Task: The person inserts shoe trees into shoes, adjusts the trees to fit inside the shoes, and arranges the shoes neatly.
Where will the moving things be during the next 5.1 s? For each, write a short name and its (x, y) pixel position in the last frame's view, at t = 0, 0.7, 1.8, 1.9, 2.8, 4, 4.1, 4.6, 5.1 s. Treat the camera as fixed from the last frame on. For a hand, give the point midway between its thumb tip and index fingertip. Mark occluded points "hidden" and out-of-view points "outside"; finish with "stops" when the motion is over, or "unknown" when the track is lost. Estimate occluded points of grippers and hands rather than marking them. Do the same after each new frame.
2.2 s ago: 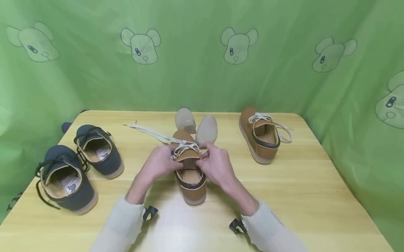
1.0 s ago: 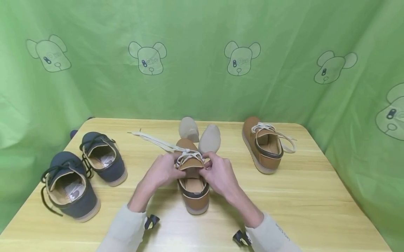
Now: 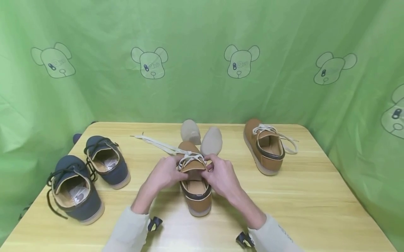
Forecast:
brown leather shoe with white laces: (195, 178) (195, 177) (195, 176) (195, 176) (196, 176) (200, 177) (200, 177) (200, 177) (213, 166)
left hand: (198, 167) (198, 166) (198, 166) (198, 166) (199, 167) (203, 168) (202, 171) (199, 182) (210, 171)
right hand: (212, 165) (211, 164) (203, 168) (203, 168) (204, 170) (219, 170) (221, 174) (223, 176) (240, 167)

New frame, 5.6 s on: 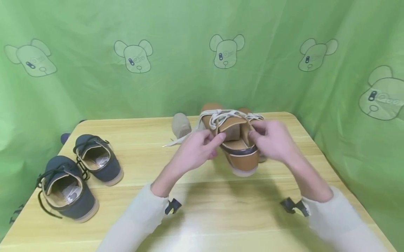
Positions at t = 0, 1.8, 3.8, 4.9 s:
brown leather shoe with white laces: (232, 139) (294, 109) (278, 130) (277, 133)
left hand: (230, 141) (301, 122) (290, 148) (202, 129)
right hand: (258, 134) (320, 110) (297, 129) (232, 123)

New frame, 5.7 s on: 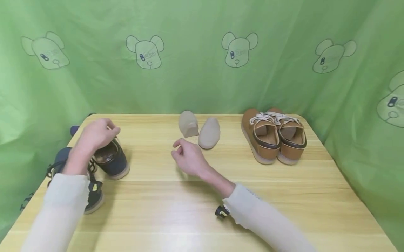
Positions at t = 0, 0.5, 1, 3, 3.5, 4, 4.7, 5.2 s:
navy shoe with dark laces: (109, 155) (110, 153) (111, 154) (130, 160) (139, 161) (153, 159) (158, 158) (166, 155)
left hand: (129, 131) (107, 143) (105, 149) unknown
right hand: (183, 148) (170, 151) (167, 152) (153, 153) (164, 153) (176, 151) (183, 148) (191, 147)

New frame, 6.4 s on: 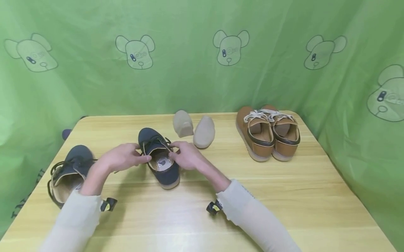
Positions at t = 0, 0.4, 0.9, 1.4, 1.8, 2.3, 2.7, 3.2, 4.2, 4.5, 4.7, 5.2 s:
navy shoe with dark laces: (159, 157) (165, 161) (183, 169) (190, 170) (192, 169) (196, 169) stops
left hand: (159, 156) (164, 163) (179, 170) (187, 169) (191, 168) (195, 165) (196, 166) (197, 160) stops
right hand: (180, 149) (185, 155) (205, 167) (211, 169) (215, 169) (219, 169) (220, 168) (218, 164) (218, 165) (219, 163) (220, 150) (222, 112)

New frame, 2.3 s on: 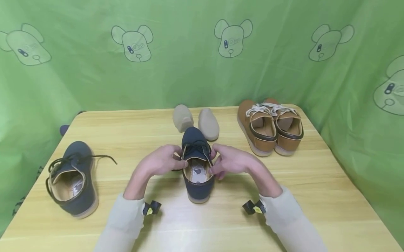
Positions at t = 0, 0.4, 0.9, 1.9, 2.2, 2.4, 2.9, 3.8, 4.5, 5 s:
beige shoe tree: (208, 124) (208, 124) (208, 124) (208, 124) (208, 124) (208, 124) (208, 124) (207, 124) (212, 127) (218, 135)
right hand: (221, 165) (222, 164) (219, 160) (220, 161) (221, 159) (222, 146) (223, 107) (215, 108) (219, 113) (225, 119)

